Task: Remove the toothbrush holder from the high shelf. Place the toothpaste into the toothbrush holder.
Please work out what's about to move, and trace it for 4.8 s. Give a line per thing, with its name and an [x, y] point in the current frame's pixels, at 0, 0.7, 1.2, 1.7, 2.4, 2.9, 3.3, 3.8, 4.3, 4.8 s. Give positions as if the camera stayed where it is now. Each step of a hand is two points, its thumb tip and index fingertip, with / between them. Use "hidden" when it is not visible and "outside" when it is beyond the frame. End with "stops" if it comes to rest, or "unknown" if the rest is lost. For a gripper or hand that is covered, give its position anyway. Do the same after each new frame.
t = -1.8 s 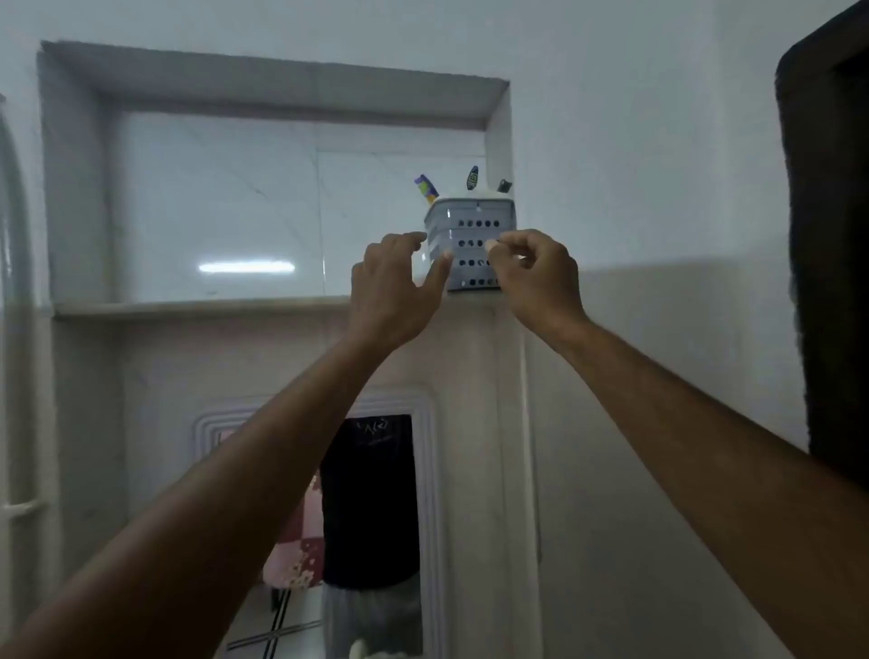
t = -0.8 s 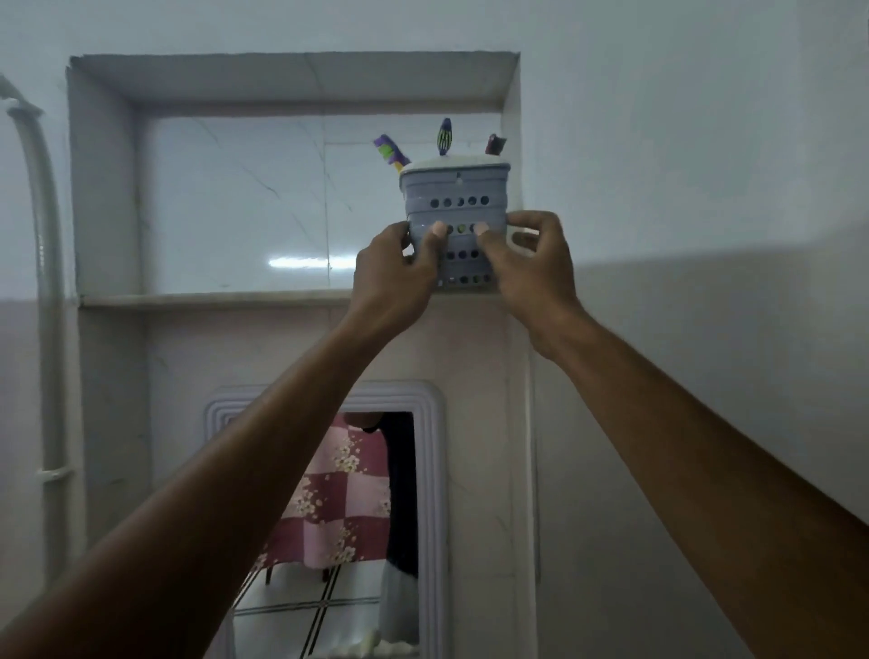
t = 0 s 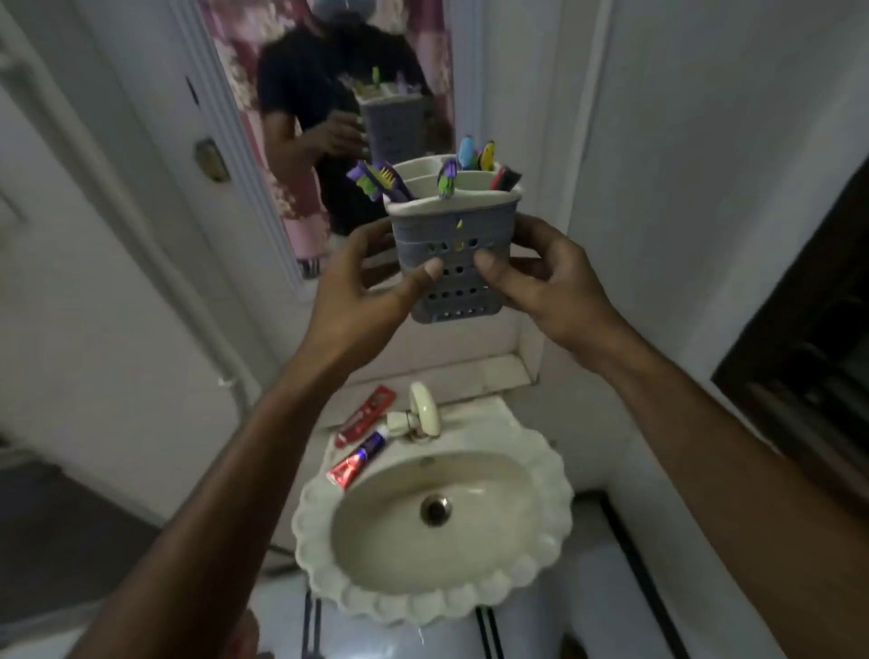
grey perforated toothbrush holder: [455, 247] [509, 388] [484, 411] stops
blue and red toothpaste tube with white cap: [356, 462] [356, 462] [356, 462] [356, 462] [356, 462] [373, 448] [359, 459] [361, 425] [426, 348] [433, 383]
left hand: [436, 260]/[400, 219] [503, 421]/[490, 395] [480, 445]/[463, 430] [474, 441]/[453, 429] [430, 460]/[428, 459] [382, 457]/[370, 444] [384, 446]/[373, 432] [366, 410]/[364, 412] [426, 326]/[415, 316] [466, 349]/[454, 361]
right hand: [477, 248]/[490, 215] [525, 413]/[531, 376] [502, 441]/[505, 407] [490, 435]/[507, 410] [486, 437]/[512, 418] [482, 428]/[508, 415] [480, 429]/[506, 417] [478, 428]/[506, 416] [482, 427]/[506, 415] [488, 422]/[507, 410]

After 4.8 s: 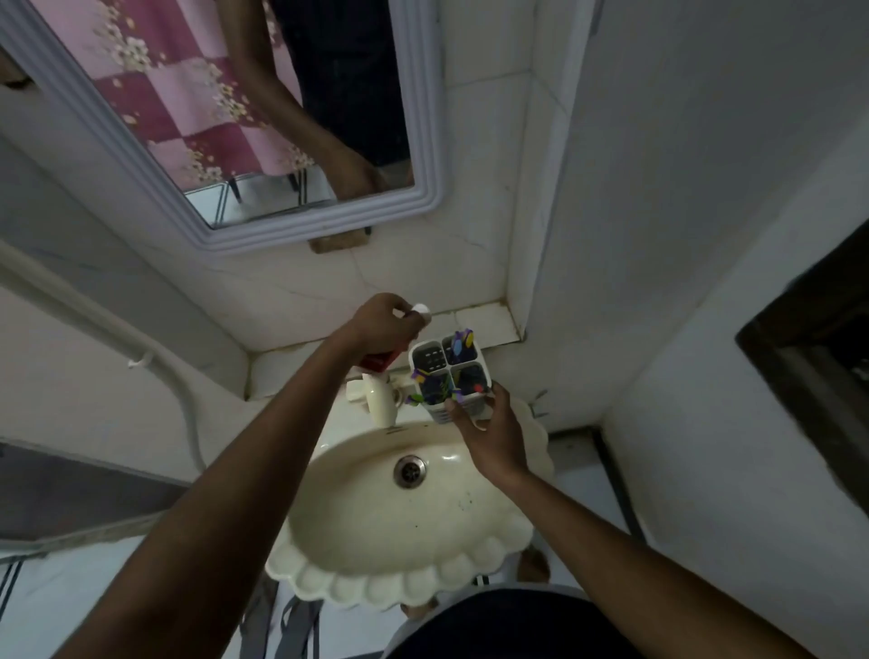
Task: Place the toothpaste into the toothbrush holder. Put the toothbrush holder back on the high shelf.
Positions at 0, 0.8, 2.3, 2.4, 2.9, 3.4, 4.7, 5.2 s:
blue and red toothpaste tube with white cap: [390, 349] [430, 358] stops
red Closeup toothpaste tube: hidden hidden [325, 360] [310, 358] [369, 304] [458, 357] [472, 378] [471, 377]
left hand: [427, 311]/[414, 323] [414, 334]/[426, 315] [324, 376]/[319, 377] [317, 350]/[313, 360] [359, 282]/[362, 296] [460, 339]/[448, 337] [430, 416]/[435, 422] [454, 405]/[437, 398]
right hand: [452, 399]/[480, 379] [451, 398]/[479, 379] [444, 400]/[483, 399] [443, 401]/[482, 400] [441, 400]/[470, 396] [444, 401]/[473, 393] [490, 384]/[484, 380] [476, 368]/[461, 370]

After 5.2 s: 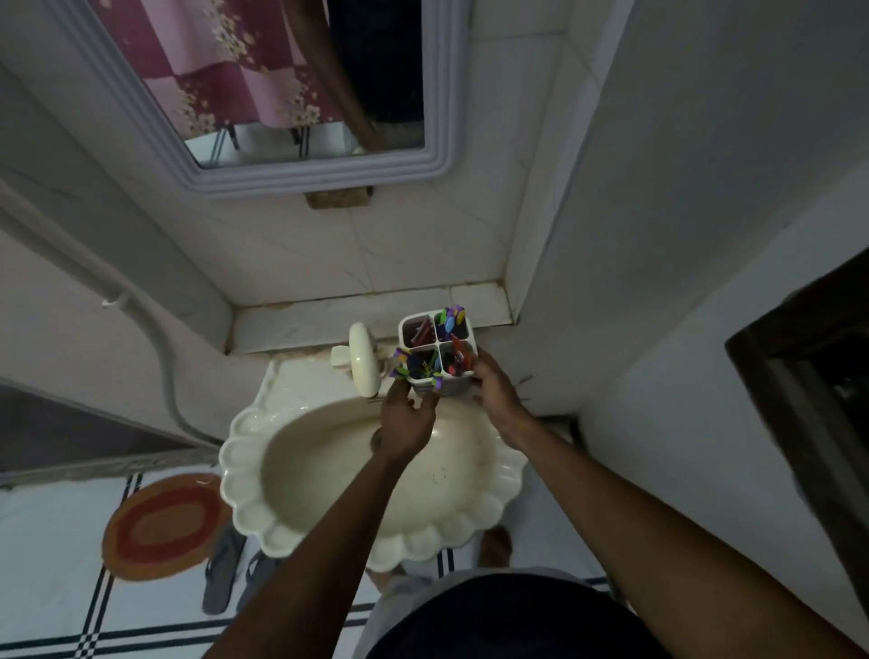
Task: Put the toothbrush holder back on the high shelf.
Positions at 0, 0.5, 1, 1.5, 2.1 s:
grey perforated toothbrush holder: [437, 351] [468, 331] [456, 12] hidden hidden
blue and red toothpaste tube with white cap: [421, 330] [447, 297] outside hidden hidden
red Closeup toothpaste tube: [460, 356] [499, 333] outside hidden hidden
left hand: [440, 382]/[424, 374] [448, 374]/[439, 358] outside unknown
right hand: [467, 348]/[451, 348] [516, 332]/[495, 314] [439, 28]/outside unknown

